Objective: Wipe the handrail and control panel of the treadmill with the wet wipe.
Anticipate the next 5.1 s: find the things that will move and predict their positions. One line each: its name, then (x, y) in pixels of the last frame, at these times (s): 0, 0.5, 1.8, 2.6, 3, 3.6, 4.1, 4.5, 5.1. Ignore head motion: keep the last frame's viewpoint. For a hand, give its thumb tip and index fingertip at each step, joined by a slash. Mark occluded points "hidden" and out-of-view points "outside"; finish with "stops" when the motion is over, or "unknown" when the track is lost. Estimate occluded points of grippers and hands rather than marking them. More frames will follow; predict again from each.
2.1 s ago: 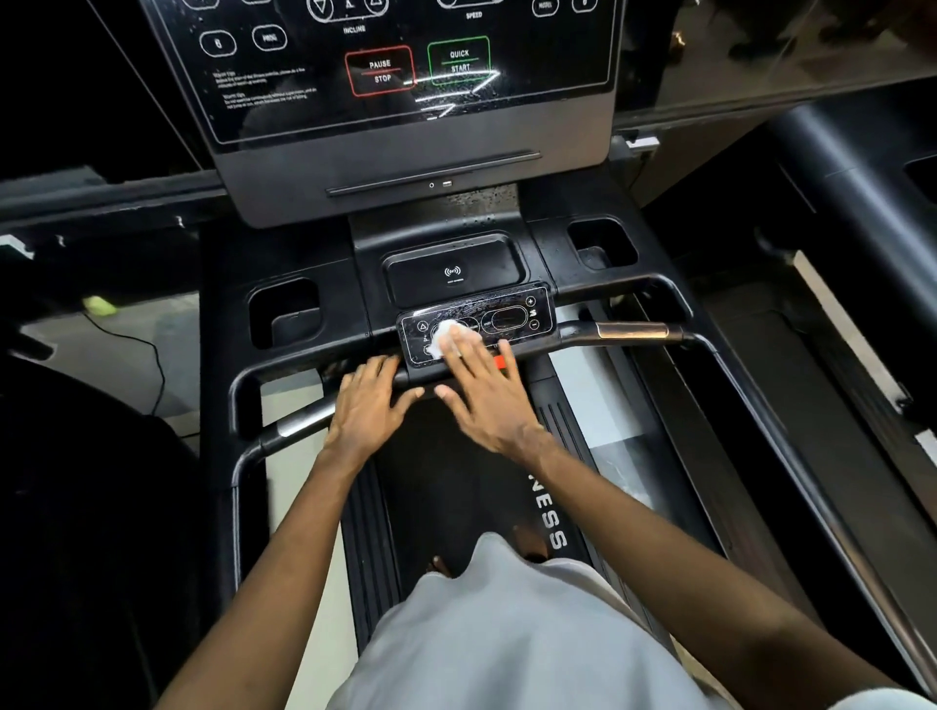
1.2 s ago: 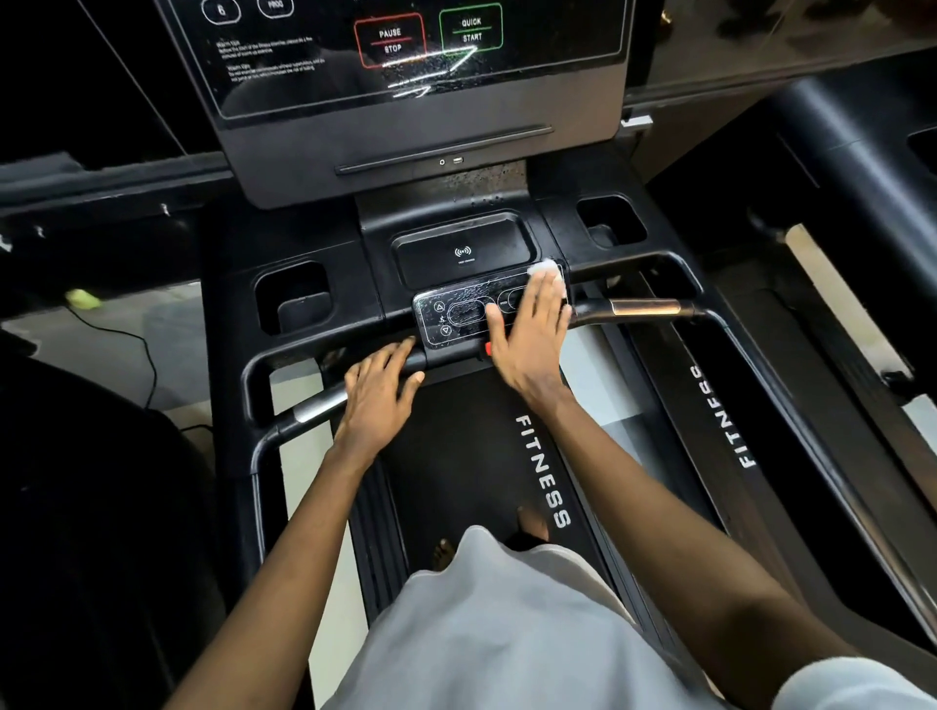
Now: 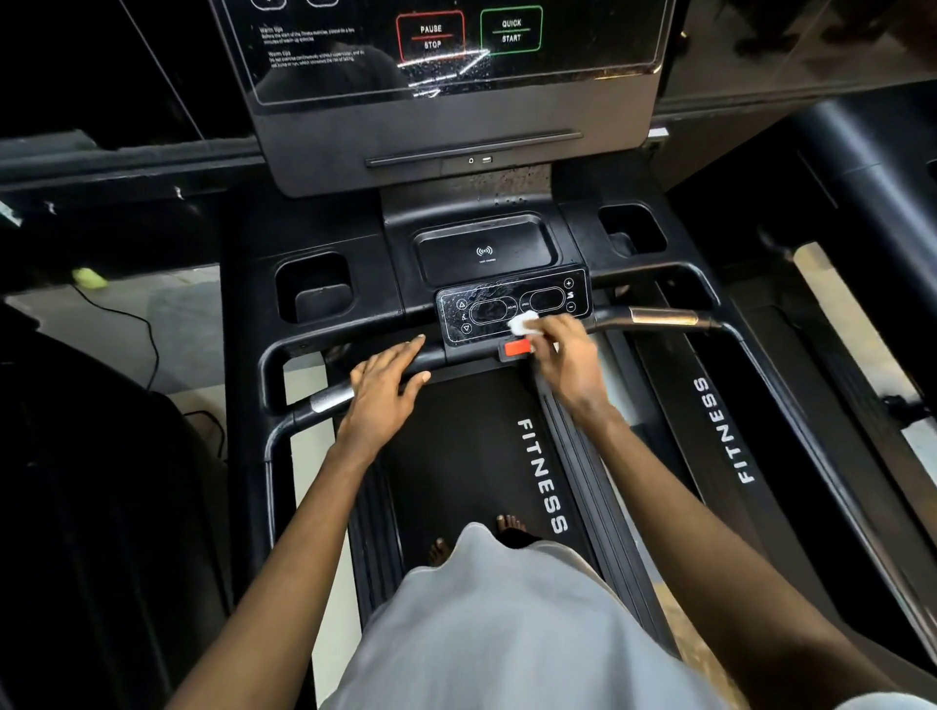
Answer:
white wet wipe: (523, 324) (563, 324) (329, 397) (405, 363) (440, 364) (421, 362) (369, 325) (318, 320) (387, 278)
left hand: (424, 372)/(418, 336) (425, 373)/(416, 337) (283, 444)/(273, 403) (327, 417)/(320, 385) (334, 404)/(328, 378) (335, 402)/(329, 375) (294, 380)/(291, 362) (286, 365)/(274, 332) (357, 325)/(345, 294)
right hand: (535, 332)/(529, 328) (561, 334)/(560, 332) (350, 398)/(331, 391) (410, 370)/(401, 360) (432, 372)/(438, 367) (426, 362)/(423, 364) (378, 323)/(366, 316) (335, 333)/(325, 330) (400, 278)/(399, 284)

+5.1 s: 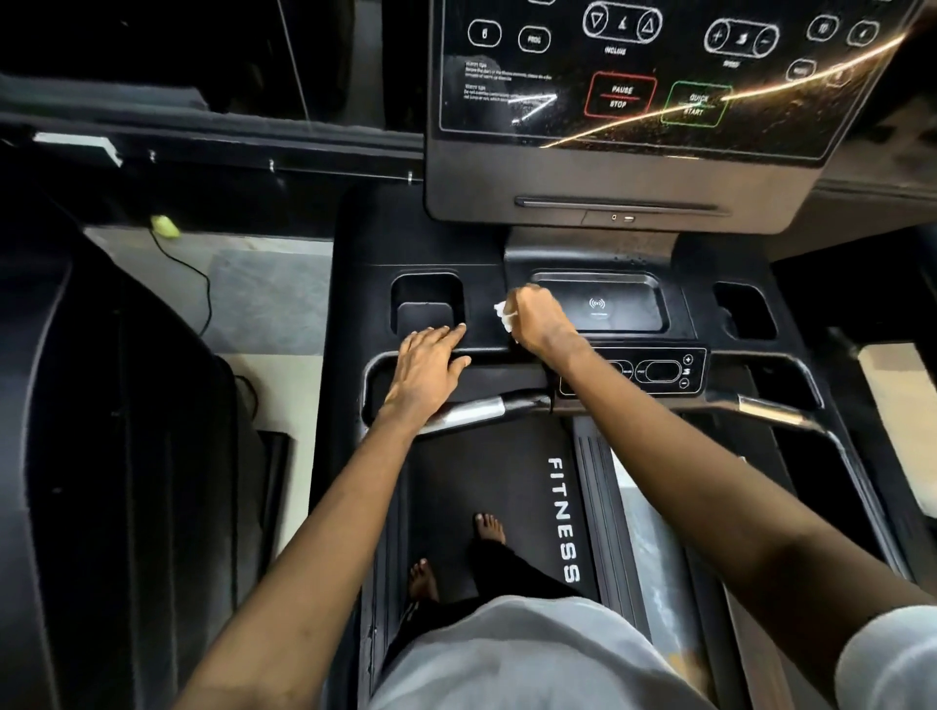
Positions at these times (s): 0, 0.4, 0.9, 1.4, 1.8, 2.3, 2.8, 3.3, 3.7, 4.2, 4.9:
white wet wipe: (504, 313) (526, 307) (521, 295) (519, 260) (544, 302) (531, 256) (578, 296) (619, 316) (625, 254) (664, 263) (690, 319)
left hand: (466, 354)/(459, 320) (493, 349)/(476, 310) (514, 329)/(475, 295) (516, 317)/(477, 285) (516, 315)/(479, 282) (515, 315)/(490, 278) (521, 312)/(514, 280) (541, 311)/(527, 274) (568, 301)/(550, 260) (606, 302)/(586, 265) (683, 344)/(659, 329)
right hand: (518, 317)/(514, 322) (538, 317)/(530, 315) (533, 302)/(521, 299) (546, 271)/(525, 268) (555, 303)/(541, 304) (554, 268)/(534, 257) (591, 300)/(577, 298) (628, 319)/(623, 320) (641, 262)/(626, 257) (682, 275)/(670, 272) (703, 325)/(693, 319)

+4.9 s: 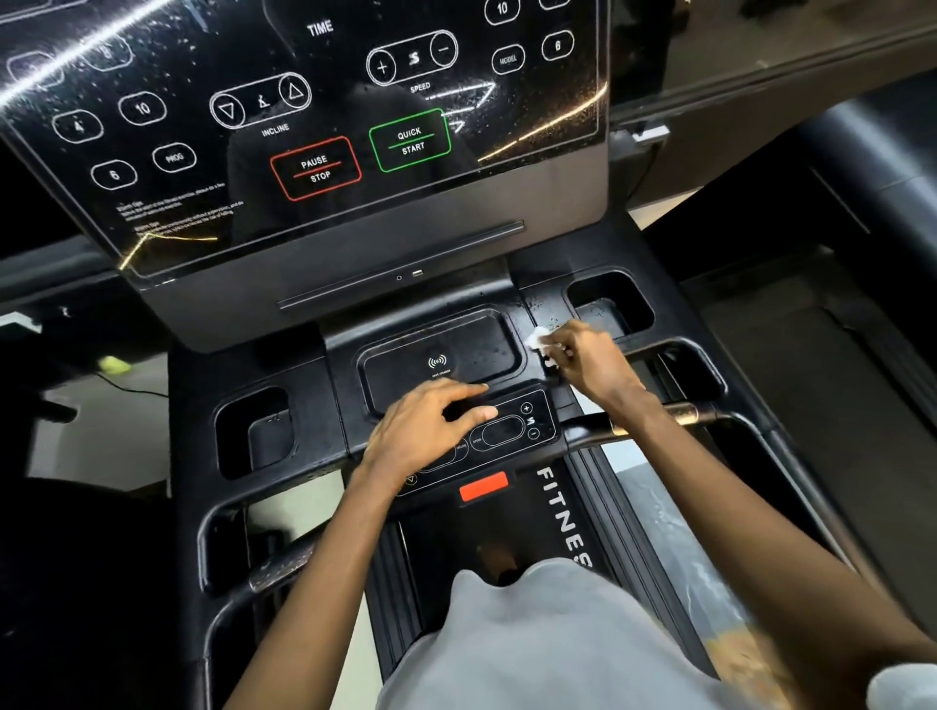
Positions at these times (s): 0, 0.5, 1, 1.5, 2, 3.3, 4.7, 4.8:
white wet wipe: (540, 344) (594, 340) (525, 278) (516, 235) (432, 277) (223, 329) (161, 245) (128, 212)
left hand: (495, 407)/(486, 384) (496, 409)/(488, 386) (454, 367)/(455, 360) (305, 308)/(256, 277) (273, 322)/(195, 283) (166, 321)/(148, 287) (163, 323)/(134, 289) (154, 312)/(121, 277)
right hand: (554, 347)/(545, 342) (598, 345)/(594, 343) (533, 285)/(527, 276) (514, 242)/(520, 245) (440, 278)/(443, 271) (242, 325)/(232, 320) (195, 254)/(175, 238) (166, 237)/(140, 218)

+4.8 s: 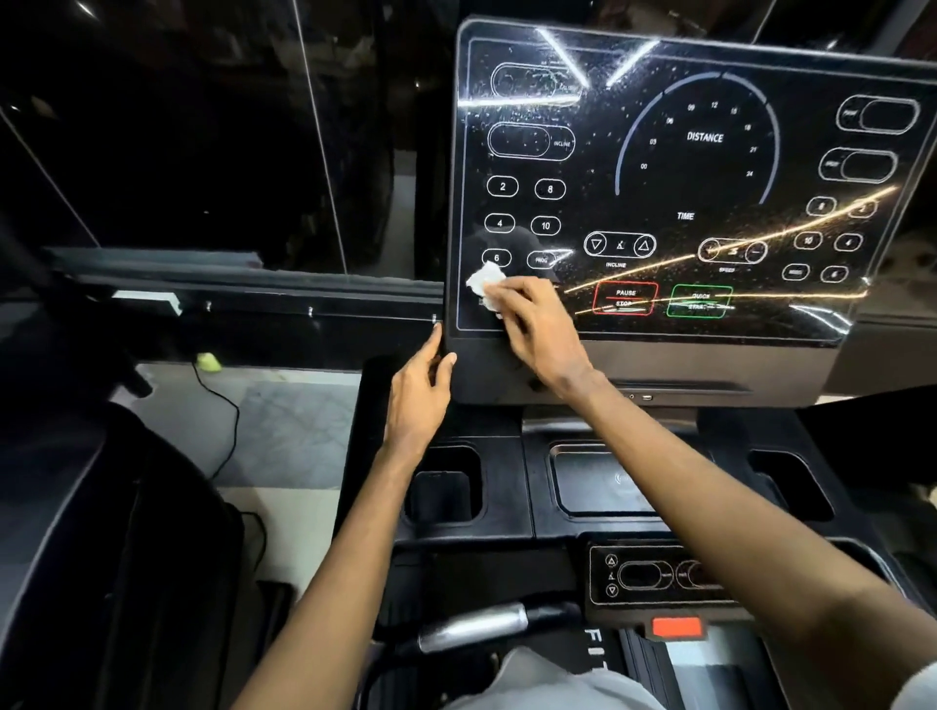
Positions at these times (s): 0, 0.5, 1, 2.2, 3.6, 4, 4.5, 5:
white wet wipe: (486, 284) (489, 258) (516, 202) (472, 140) (487, 62) (511, 157) (502, 319) (510, 384)
left hand: (450, 357)/(436, 323) (463, 318)/(437, 280) (464, 282)/(438, 238) (468, 272)/(436, 209) (475, 227)/(442, 155) (474, 237)/(446, 165) (469, 254)/(442, 200) (469, 275)/(437, 229)
right hand: (504, 309)/(490, 290) (512, 272)/(498, 255) (540, 229)/(524, 206) (498, 168)/(479, 138) (502, 91)/(487, 65) (537, 185)/(519, 163) (523, 337)/(509, 325) (524, 390)/(516, 385)

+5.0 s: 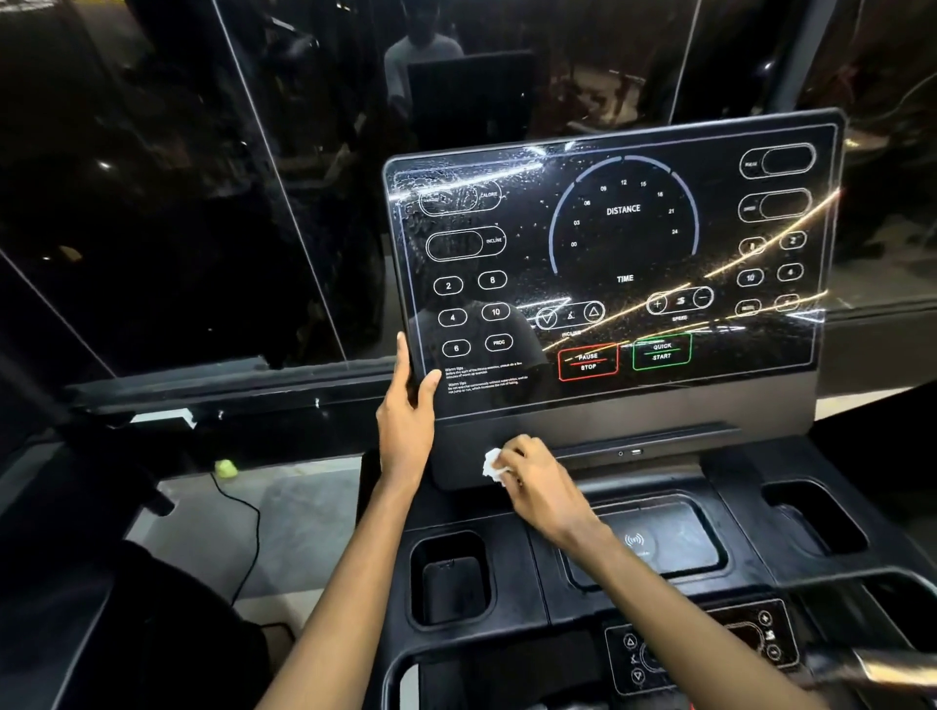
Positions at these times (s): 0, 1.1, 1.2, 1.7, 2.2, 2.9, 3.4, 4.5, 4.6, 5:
white wet wipe: (495, 464) (552, 431) (576, 425) (539, 359) (547, 289) (515, 181) (497, 189) (543, 313) (572, 334) (575, 393)
left hand: (432, 370)/(395, 334) (439, 374)/(398, 334) (440, 371)/(395, 325) (451, 323)/(390, 268) (465, 231)/(406, 152) (459, 233)/(411, 144) (457, 231)/(412, 142) (506, 233)/(488, 135) (508, 232)/(488, 137) (515, 232)/(492, 137)
right hand: (510, 469)/(501, 464) (565, 435)/(562, 429) (585, 430)/(580, 419) (553, 377)/(541, 357) (559, 301)/(554, 279) (515, 209)/(513, 181) (484, 245)/(509, 191) (557, 338)/(565, 295) (581, 351)/(584, 314) (573, 395)/(572, 389)

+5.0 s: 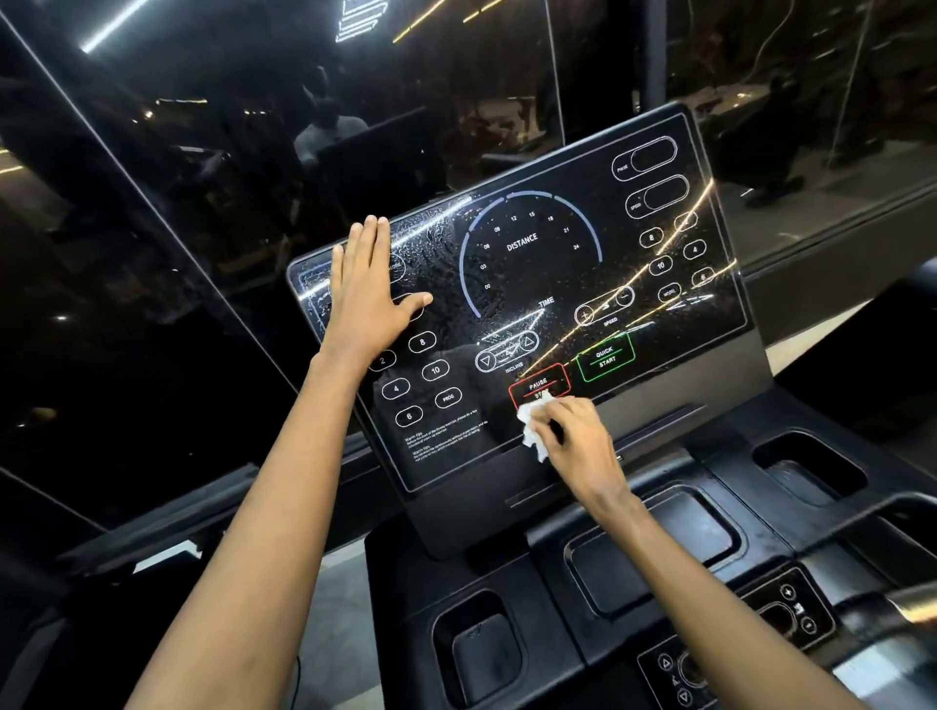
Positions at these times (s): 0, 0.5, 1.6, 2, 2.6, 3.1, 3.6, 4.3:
white wet wipe: (536, 423) (573, 452) (483, 273) (469, 218) (479, 280) (555, 396) (610, 400) (546, 284)
left hand: (427, 293)/(377, 217) (429, 293)/(378, 220) (427, 297)/(379, 215) (426, 296)/(379, 214) (443, 291)/(409, 207) (467, 281)/(415, 203) (470, 283)/(415, 200) (452, 287)/(416, 197)
right hand: (535, 425)/(531, 420) (585, 446)/(575, 441) (504, 332)/(486, 273) (452, 273)/(467, 220) (453, 334)/(479, 282) (508, 440)/(562, 401) (547, 426)/(609, 396) (493, 319)/(539, 278)

